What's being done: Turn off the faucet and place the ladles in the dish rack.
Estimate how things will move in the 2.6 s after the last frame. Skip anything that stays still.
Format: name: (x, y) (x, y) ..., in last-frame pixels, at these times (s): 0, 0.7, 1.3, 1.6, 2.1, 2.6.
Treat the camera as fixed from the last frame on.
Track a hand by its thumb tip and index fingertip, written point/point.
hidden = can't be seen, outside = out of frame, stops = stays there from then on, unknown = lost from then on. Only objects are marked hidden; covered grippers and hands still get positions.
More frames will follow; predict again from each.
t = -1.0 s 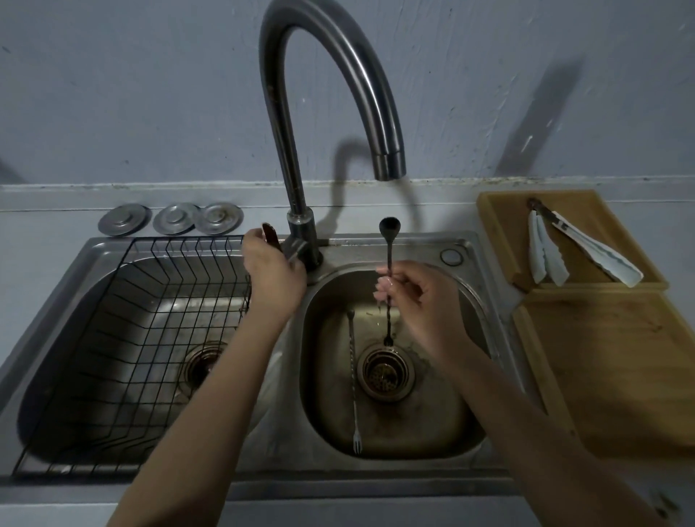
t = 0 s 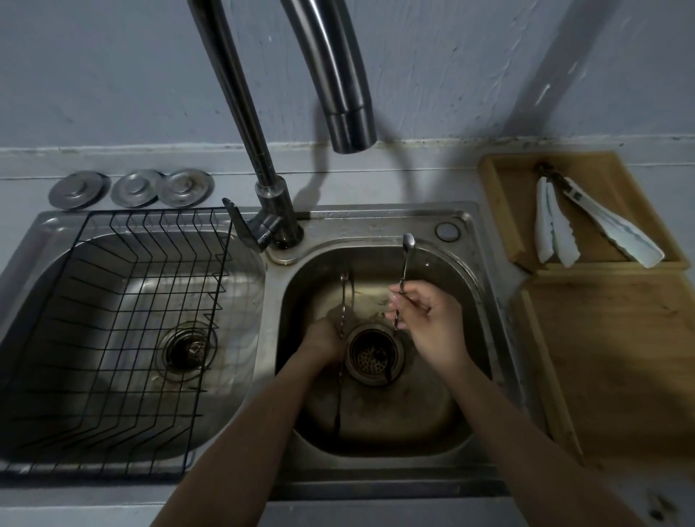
long metal bar spoon with fork end: (399, 306) (231, 297) (150, 340) (154, 348) (185, 351) (187, 350)
long metal bar spoon with fork end: (341, 350) (90, 282) (78, 325) (104, 349) (117, 349) (118, 350)
left hand: (350, 337)/(344, 331) (158, 258)/(170, 260) (107, 310)/(114, 311) (127, 326)/(129, 325) (139, 331)/(135, 327) (137, 336)/(130, 327)
right hand: (394, 297)/(389, 289) (204, 287)/(205, 270) (143, 295)/(148, 296) (155, 309)/(158, 307) (181, 317)/(193, 298) (205, 282)/(195, 300)

